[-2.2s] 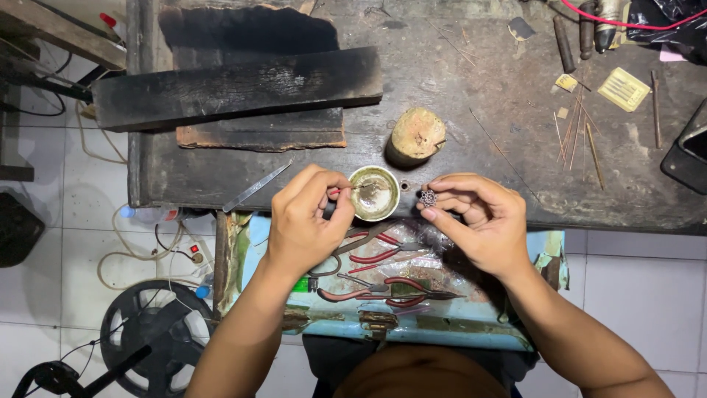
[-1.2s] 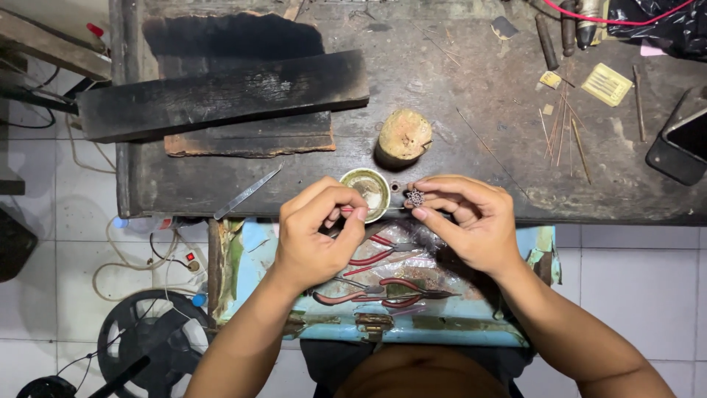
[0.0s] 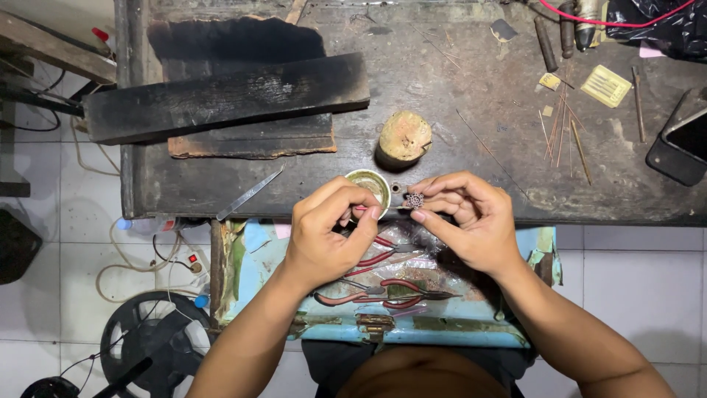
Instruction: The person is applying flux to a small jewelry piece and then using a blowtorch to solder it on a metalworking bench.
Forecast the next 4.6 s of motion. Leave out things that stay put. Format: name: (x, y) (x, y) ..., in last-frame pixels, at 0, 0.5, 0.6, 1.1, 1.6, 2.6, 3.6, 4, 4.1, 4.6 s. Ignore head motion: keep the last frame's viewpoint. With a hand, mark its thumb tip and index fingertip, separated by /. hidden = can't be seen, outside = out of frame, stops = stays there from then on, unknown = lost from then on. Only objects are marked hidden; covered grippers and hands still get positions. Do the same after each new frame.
thin red-handled flux brush: (373, 208) (373, 208) (373, 208) (374, 208) (364, 205) (337, 192) (351, 202) (372, 209) stops
left hand: (377, 203)/(379, 209) (376, 204)/(378, 209) (376, 204)/(378, 209) (376, 205)/(379, 209) (365, 203)/(367, 207) (336, 190)/(340, 192) (353, 200)/(356, 205) (376, 205)/(378, 210) stops

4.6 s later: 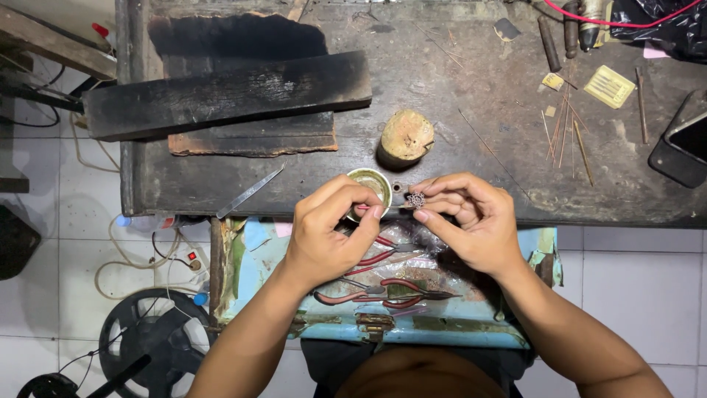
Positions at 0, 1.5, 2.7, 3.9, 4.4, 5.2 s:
thin red-handled flux brush: (376, 207) (337, 189) (349, 200) (375, 208) stops
left hand: (379, 204)/(381, 209) (336, 188)/(339, 189) (350, 198)/(354, 202) (380, 205)/(382, 210) stops

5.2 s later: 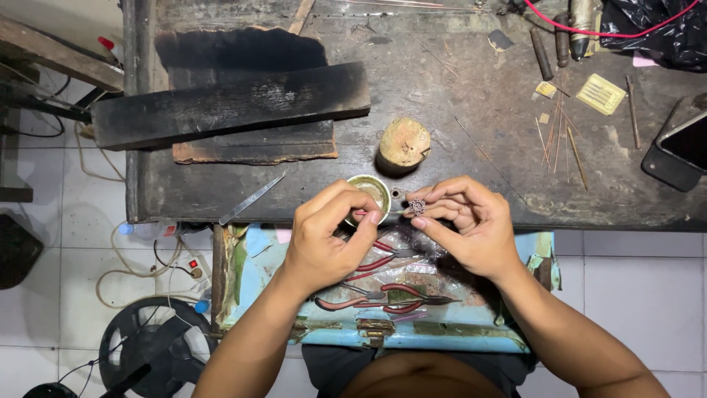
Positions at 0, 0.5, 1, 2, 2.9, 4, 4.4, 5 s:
small silver filigree jewelry piece: (416, 207) (418, 206) (417, 216) (401, 246) hidden (279, 97) stops
thin red-handled flux brush: (372, 213) (349, 208) (341, 200) stops
left hand: (377, 210)/(379, 215) (353, 204)/(356, 209) (337, 198)/(333, 192) (397, 265)/(401, 240) (342, 202)/(341, 183) (277, 107)/(275, 93) stops
right hand: (417, 223)/(429, 200) (417, 221)/(428, 199) (418, 230)/(426, 208) (408, 257)/(412, 236) (410, 251)/(411, 223) stops

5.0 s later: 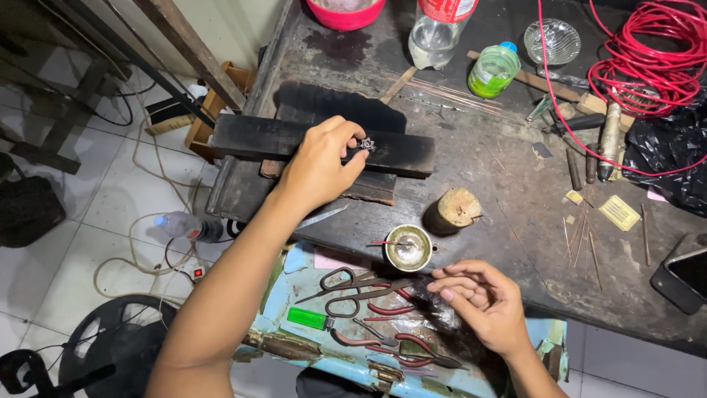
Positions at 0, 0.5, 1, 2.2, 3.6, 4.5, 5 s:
light blue tool drawer: (399, 327) (399, 327) (402, 324) (403, 298) (412, 292) stops
metal blowtorch: hidden hidden hidden hidden hidden (203, 253) (367, 260)
green lighter: (309, 318) (309, 318) (309, 318) (309, 318) (309, 318) (309, 318) (316, 289)
left hand: (364, 154)/(363, 142) (356, 159)/(357, 140) (379, 382)/(370, 358) (392, 311)/(376, 290) (229, 119)/(230, 116) (277, 320)/(290, 310) (348, 276)/(344, 257)
right hand: (444, 295)/(448, 273) (443, 299)/(449, 276) (467, 326)/(472, 306) (446, 293)/(447, 296) (437, 349)/(432, 341) (304, 347)/(315, 346) (374, 326)/(357, 335)

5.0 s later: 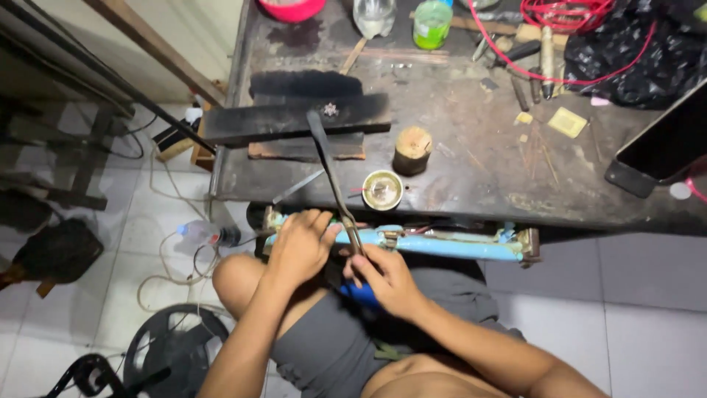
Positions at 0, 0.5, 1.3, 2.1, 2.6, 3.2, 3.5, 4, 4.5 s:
metal blowtorch: (342, 205) (384, 203) (364, 206) (341, 202) (292, 188) (292, 190) (298, 179) (288, 175) (288, 176)
green lighter: (318, 217) (313, 217) (335, 157) hidden hidden hidden hidden hidden hidden
thin metal soldering pick: (473, 168) (473, 168) (473, 168) (473, 168) (473, 168) (473, 168) (473, 168) (458, 160) (454, 156)
left hand: (337, 229)/(332, 216) (310, 220)/(320, 213) (321, 126)/(336, 156) (325, 239)/(318, 223) (287, 225)/(283, 198) (288, 230)/(284, 200) (294, 217)/(289, 188) (287, 217)/(279, 190) (288, 222)/(278, 194)
right hand: (357, 257)/(346, 268) (386, 264)/(398, 219) (360, 272)/(377, 220) (337, 267)/(352, 212) (320, 321)/(305, 283) (459, 168)/(462, 156) (450, 169)/(455, 161) (463, 161)/(455, 154) (464, 166)/(454, 154)

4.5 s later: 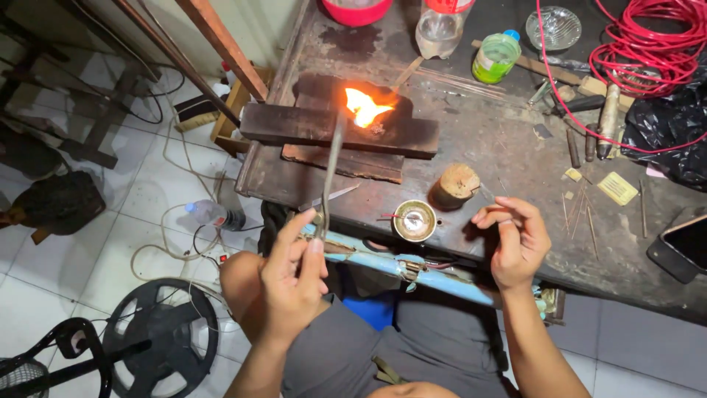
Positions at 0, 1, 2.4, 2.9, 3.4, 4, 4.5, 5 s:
metal blowtorch: (327, 197) (344, 204) (345, 210) (351, 211) (344, 209) (357, 213) (344, 218) (341, 218)
left hand: (319, 246)/(314, 214) (331, 252)/(330, 222) (336, 261)/(332, 230) (340, 260)/(338, 228) (332, 258)/(331, 228) (343, 264)/(341, 233) (333, 269)/(329, 237) (330, 264)/(326, 234)
right hand: (508, 217)/(500, 202) (502, 219)/(496, 205) (497, 220)/(492, 206) (496, 220)/(491, 205) (492, 222)/(486, 206) (490, 226)/(484, 212) stops

